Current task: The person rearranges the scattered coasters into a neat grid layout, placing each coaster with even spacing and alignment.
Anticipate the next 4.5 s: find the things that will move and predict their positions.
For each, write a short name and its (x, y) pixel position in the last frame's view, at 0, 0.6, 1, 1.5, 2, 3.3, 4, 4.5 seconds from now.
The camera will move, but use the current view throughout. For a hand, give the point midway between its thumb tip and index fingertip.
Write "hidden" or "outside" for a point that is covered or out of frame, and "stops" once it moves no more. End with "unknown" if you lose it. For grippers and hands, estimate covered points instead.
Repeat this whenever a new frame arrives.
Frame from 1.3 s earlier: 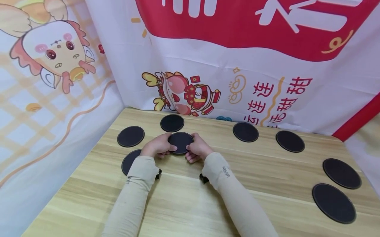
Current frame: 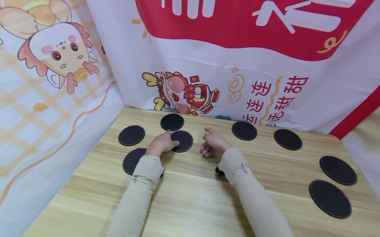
round black coaster: (245, 130) (245, 130) (244, 130) (244, 130) (240, 129) (232, 124) (221, 131) (214, 136)
left hand: (171, 135) (208, 123) (227, 123) (232, 122) (227, 125) (220, 118) (211, 126) (203, 131)
right hand: (201, 133) (237, 130) (252, 129) (250, 131) (247, 132) (240, 122) (228, 130) (221, 134)

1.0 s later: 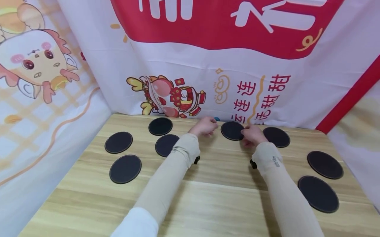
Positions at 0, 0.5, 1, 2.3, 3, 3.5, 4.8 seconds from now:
round black coaster: (233, 130) (232, 130) (229, 130) (219, 125) (209, 133) (202, 138) (194, 144)
left hand: (214, 124) (220, 123) (215, 126) (207, 120) (198, 129) (191, 134) (183, 140)
right hand: (240, 129) (238, 131) (235, 132) (227, 123) (215, 131) (209, 136) (201, 142)

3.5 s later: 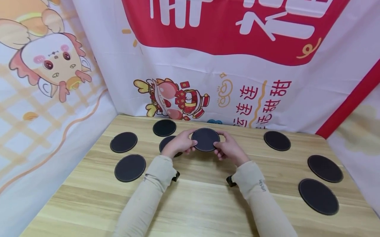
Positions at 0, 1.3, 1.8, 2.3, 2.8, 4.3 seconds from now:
round black coaster: (205, 140) (198, 145) (202, 147) stops
left hand: (195, 135) (187, 141) (181, 142) stops
right hand: (212, 137) (204, 143) (207, 144) (206, 145) (208, 146) (158, 170)

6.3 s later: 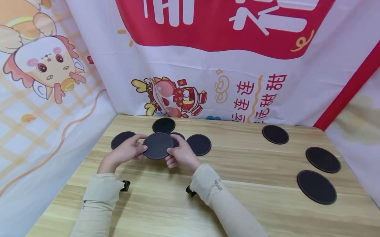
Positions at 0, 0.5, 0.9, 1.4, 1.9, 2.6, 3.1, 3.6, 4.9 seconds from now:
round black coaster: (158, 145) (166, 143) (174, 143) (187, 140) (206, 138) (223, 138) (225, 143) stops
left hand: (146, 143) (153, 141) (161, 140) (175, 136) (194, 133) (211, 133) (213, 140) (213, 143) (214, 144)
right hand: (166, 142) (173, 139) (182, 138) (196, 135) (215, 134) (232, 136) (233, 142) (234, 144) (236, 147)

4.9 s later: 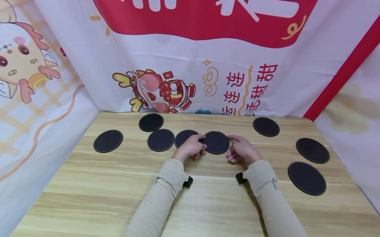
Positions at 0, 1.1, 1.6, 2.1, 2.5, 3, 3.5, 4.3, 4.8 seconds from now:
round black coaster: (307, 178) (307, 178) (307, 178) (308, 179) (304, 178) (299, 174) (288, 159) (267, 140) (255, 139)
left hand: (204, 140) (210, 138) (255, 161) (284, 173) (293, 175) (284, 171) (271, 157) (252, 137) (242, 139)
right hand: (227, 142) (241, 138) (293, 163) (314, 180) (310, 177) (308, 171) (298, 156) (276, 136) (263, 138)

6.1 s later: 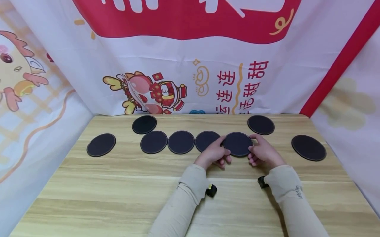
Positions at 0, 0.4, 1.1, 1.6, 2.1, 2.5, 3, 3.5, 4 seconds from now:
round black coaster: (261, 124) (261, 124) (261, 124) (261, 124) (261, 124) (264, 128) (267, 130) (269, 124) (265, 122)
left hand: (225, 143) (226, 143) (226, 144) (226, 144) (239, 136) (251, 124) (252, 127) (252, 118) (250, 116)
right hand: (245, 142) (246, 142) (252, 139) (260, 138) (264, 138) (269, 136) (272, 133) (276, 129) (274, 120)

